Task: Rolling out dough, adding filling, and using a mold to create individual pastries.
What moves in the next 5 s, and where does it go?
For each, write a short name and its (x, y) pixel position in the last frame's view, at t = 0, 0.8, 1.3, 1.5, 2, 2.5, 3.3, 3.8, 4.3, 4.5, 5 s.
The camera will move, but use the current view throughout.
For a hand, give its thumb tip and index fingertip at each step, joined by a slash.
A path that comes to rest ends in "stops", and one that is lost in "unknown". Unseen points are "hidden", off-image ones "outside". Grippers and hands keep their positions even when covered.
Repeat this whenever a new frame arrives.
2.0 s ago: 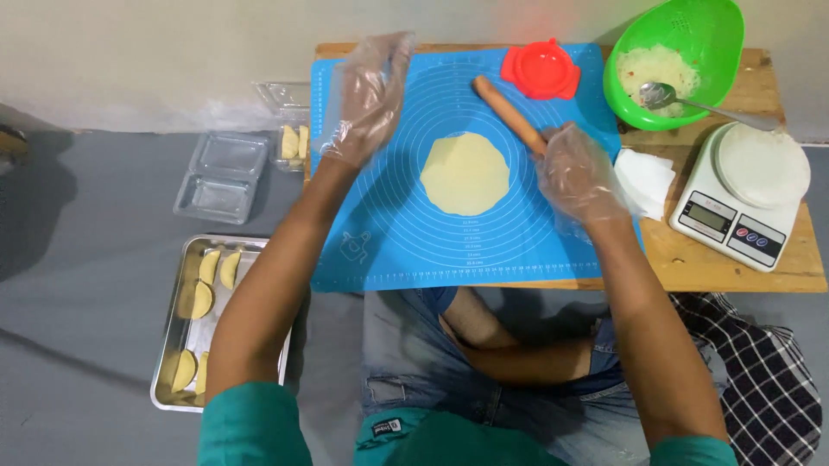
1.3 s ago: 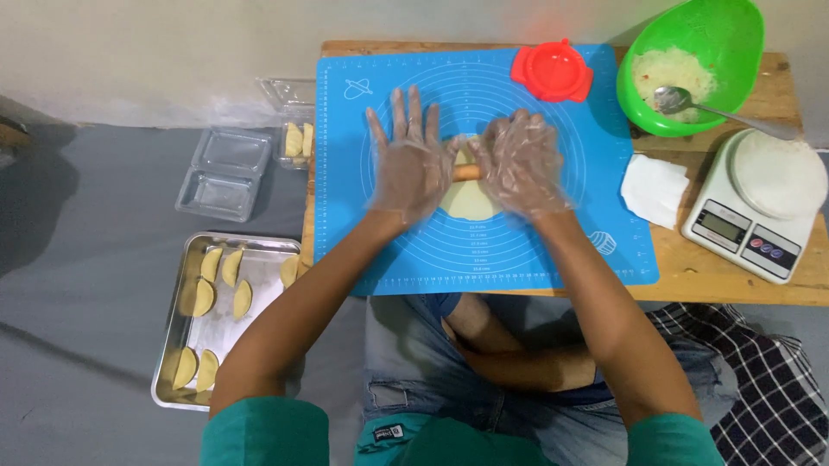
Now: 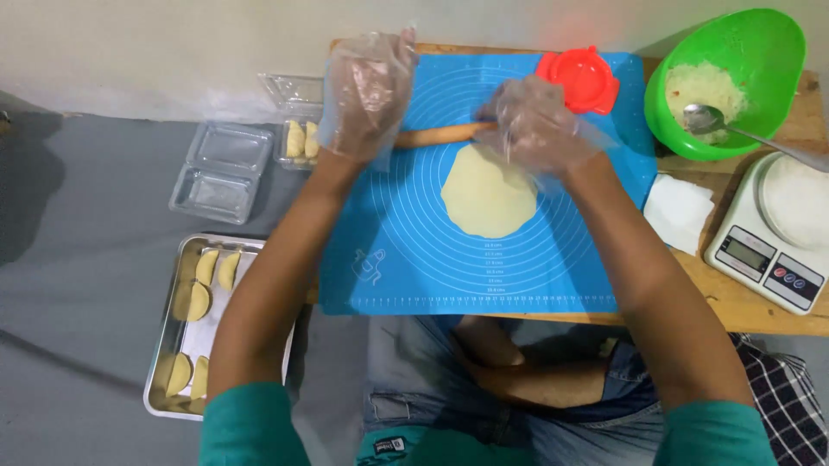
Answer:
wooden rolling pin: (447, 135) (498, 178) (474, 177) (459, 156) (437, 150) (433, 170) (413, 131) (414, 134) (416, 133) (416, 134) (449, 156)
left hand: (399, 61)/(409, 29) (493, 237)/(465, 195) (481, 184)/(429, 147) (456, 151)/(411, 118) (445, 123)/(399, 73) (433, 149)/(394, 129) (402, 165)/(382, 159) (401, 172)/(384, 160) (402, 176)/(387, 160) (403, 173)/(390, 161) (412, 169)/(397, 171)
right hand: (482, 131)/(481, 114) (510, 194)/(492, 176) (461, 119)/(466, 106) (441, 66)/(446, 62) (424, 28)/(426, 19) (442, 24)/outside (466, 166)/(464, 156) (469, 161)/(471, 160) (476, 163)/(466, 154) (477, 162)/(465, 152) (498, 166)/(480, 149)

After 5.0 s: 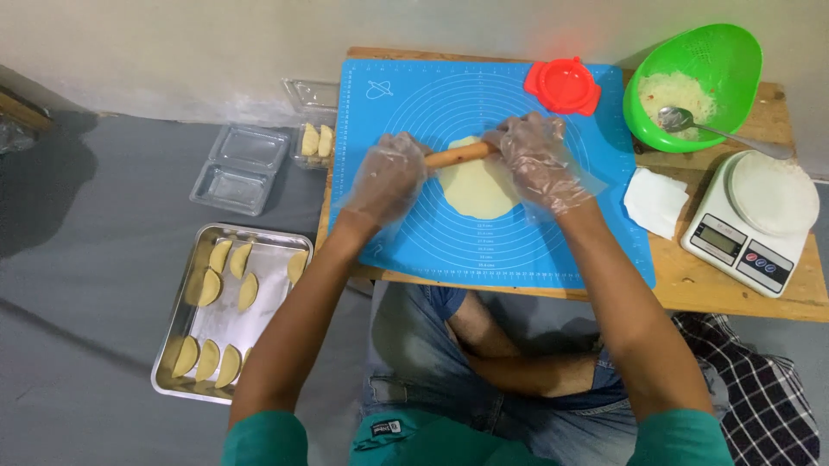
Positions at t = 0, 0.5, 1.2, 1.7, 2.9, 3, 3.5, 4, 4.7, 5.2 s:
wooden rolling pin: (459, 155) (481, 165) (476, 130) (477, 118) (512, 77) stops
round dough sheet: (479, 179) (479, 179) (479, 179) (479, 179) (479, 179) (479, 179) (479, 179) (490, 147) (497, 160) (500, 159)
red pastry mold: (562, 87) (562, 87) (562, 87) (562, 87) (562, 87) (592, 66) (610, 43) (432, 184) (453, 207) (453, 207)
left hand: (425, 159)/(412, 161) (465, 124)/(435, 102) (467, 37)/(449, 47) (453, 49)/(476, 34) (571, 59)/(558, 49) (601, 54)/(600, 40) (615, 76)/(632, 11) (448, 212)/(437, 159) (503, 139)/(512, 98) (506, 126)/(507, 121)
right hand: (501, 159)/(485, 144) (503, 177)/(506, 160) (501, 91)/(515, 89) (498, 115)/(510, 108) (516, 133)/(527, 128) (526, 131)/(531, 125) (540, 115)/(546, 113) (513, 134)/(520, 124) (518, 135)/(517, 117) (507, 153)/(534, 108)

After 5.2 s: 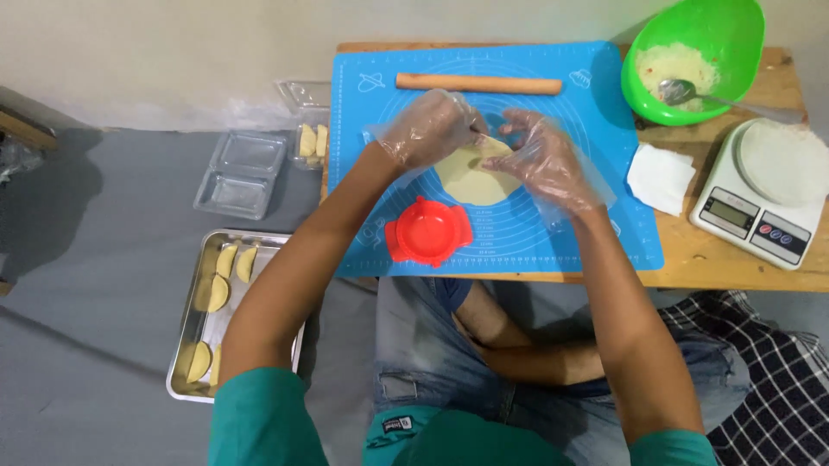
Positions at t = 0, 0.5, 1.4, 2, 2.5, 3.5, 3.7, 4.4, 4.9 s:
round dough sheet: (478, 171) (484, 175) (436, 234) (438, 214) (436, 210) (431, 218) (432, 218) (435, 219) (429, 222)
left hand: (482, 136)/(482, 131) (483, 147)/(489, 136) (369, 181)/(430, 209) (412, 193)/(408, 186) (405, 181)/(402, 179) (410, 193)/(408, 189) (409, 191)/(408, 186) (406, 191)/(406, 190) (380, 221)/(379, 224)
right hand: (483, 166)/(509, 115) (515, 157)/(506, 162) (444, 210)/(432, 209) (466, 204)/(451, 193) (462, 193)/(449, 195) (464, 197)/(458, 195) (466, 197)/(462, 196) (470, 196)/(465, 196) (477, 211)/(480, 214)

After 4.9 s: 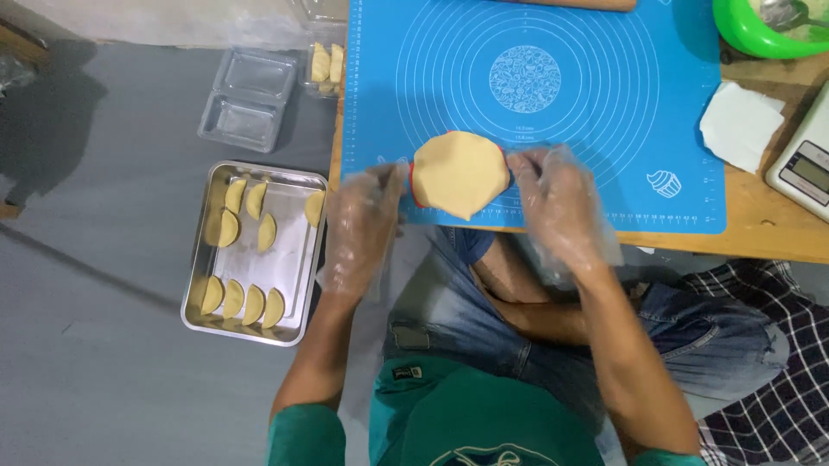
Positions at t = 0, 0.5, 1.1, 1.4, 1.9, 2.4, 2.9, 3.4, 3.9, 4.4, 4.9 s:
round dough sheet: (459, 173) (460, 175) (471, 182) (492, 196) (559, 245) (593, 233) (603, 230) (594, 226) (585, 225) stops
red pastry mold: (457, 175) (460, 173) (474, 181) (493, 195) (565, 245) (592, 232) (604, 228) (599, 225) (587, 225) stops
left hand: (401, 172)/(399, 175) (407, 185)/(414, 214) (409, 180)/(415, 201) (391, 180)/(427, 182) (493, 171)/(582, 189) (499, 194)/(592, 208) (509, 189)/(599, 201) (502, 188)/(592, 196) (493, 191)/(578, 200) (489, 195)/(571, 202) (487, 193)/(573, 205)
right hand: (518, 160)/(520, 164) (503, 143)/(511, 154) (515, 141)/(500, 148) (542, 159)/(529, 161) (612, 172)/(595, 140) (568, 265)/(580, 216) (597, 255)/(615, 199) (603, 256)/(629, 228) (581, 275)/(611, 225) (552, 310)/(582, 262) (540, 315)/(565, 248)

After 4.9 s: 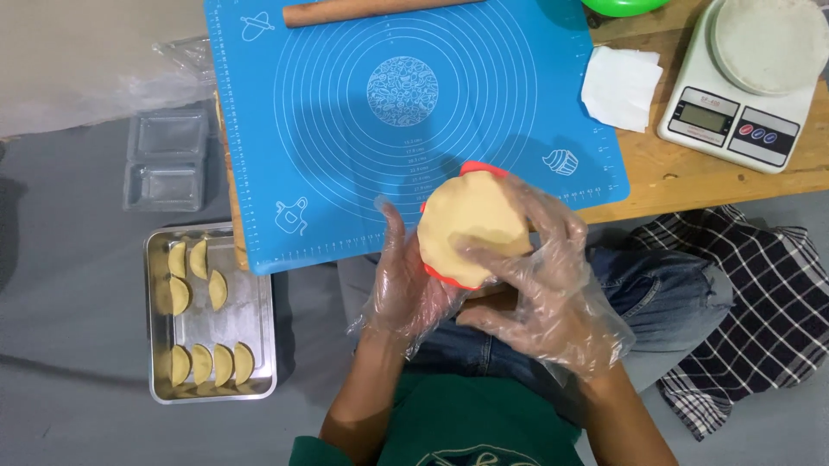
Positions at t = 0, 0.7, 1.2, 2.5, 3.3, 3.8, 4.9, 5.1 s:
right hand: (449, 320)/(455, 250) (438, 295)/(446, 233) (442, 287)/(453, 214) (449, 279)/(455, 224) (480, 266)/(495, 207) (475, 267)/(490, 215) (451, 336)/(460, 272) (445, 326)/(452, 246)

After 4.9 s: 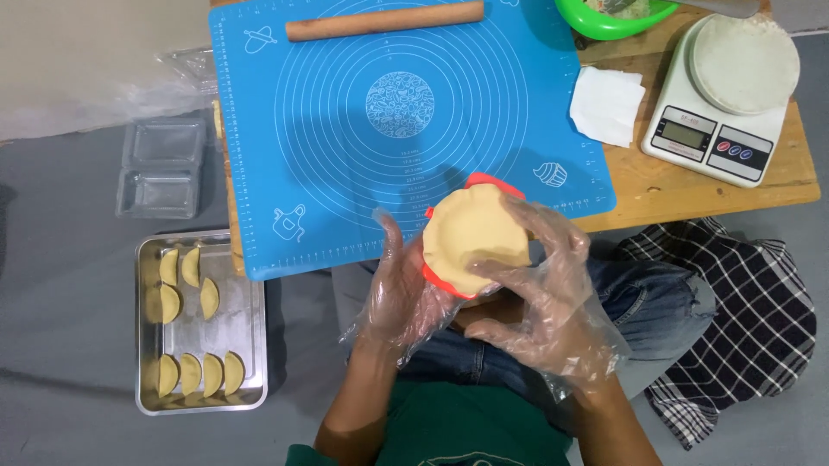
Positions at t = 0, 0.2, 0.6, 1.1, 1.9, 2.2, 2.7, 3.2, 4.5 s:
round dough sheet: (475, 238) (476, 239) (482, 234) (492, 156) (500, 50) (505, 51) (517, 55) (534, 69) (554, 71)
red pastry mold: (473, 237) (473, 238) (477, 234) (488, 159) (497, 53) (503, 55) (514, 58) (529, 74) (552, 79)
metal spoon: (676, 3) (676, 3) (676, 3) (676, 3) outside (664, 13) (667, 5) (642, 40) (652, 45)
left hand: (377, 222)/(468, 211) (379, 220)/(474, 210) (384, 218)/(476, 207) (410, 139)/(486, 123) (442, 2)/(481, 18) (448, 2)/(487, 16) outside/(505, 20) (482, 19)/(529, 40) (502, 18)/(551, 41)
right hand: (455, 335)/(466, 273) (450, 326)/(457, 248) (431, 315)/(448, 238) (628, 161)/(698, 111) outside/(698, 7) outside/(669, 19) outside/(681, 7) (656, 29)/(651, 50) (667, 24)/(668, 44)

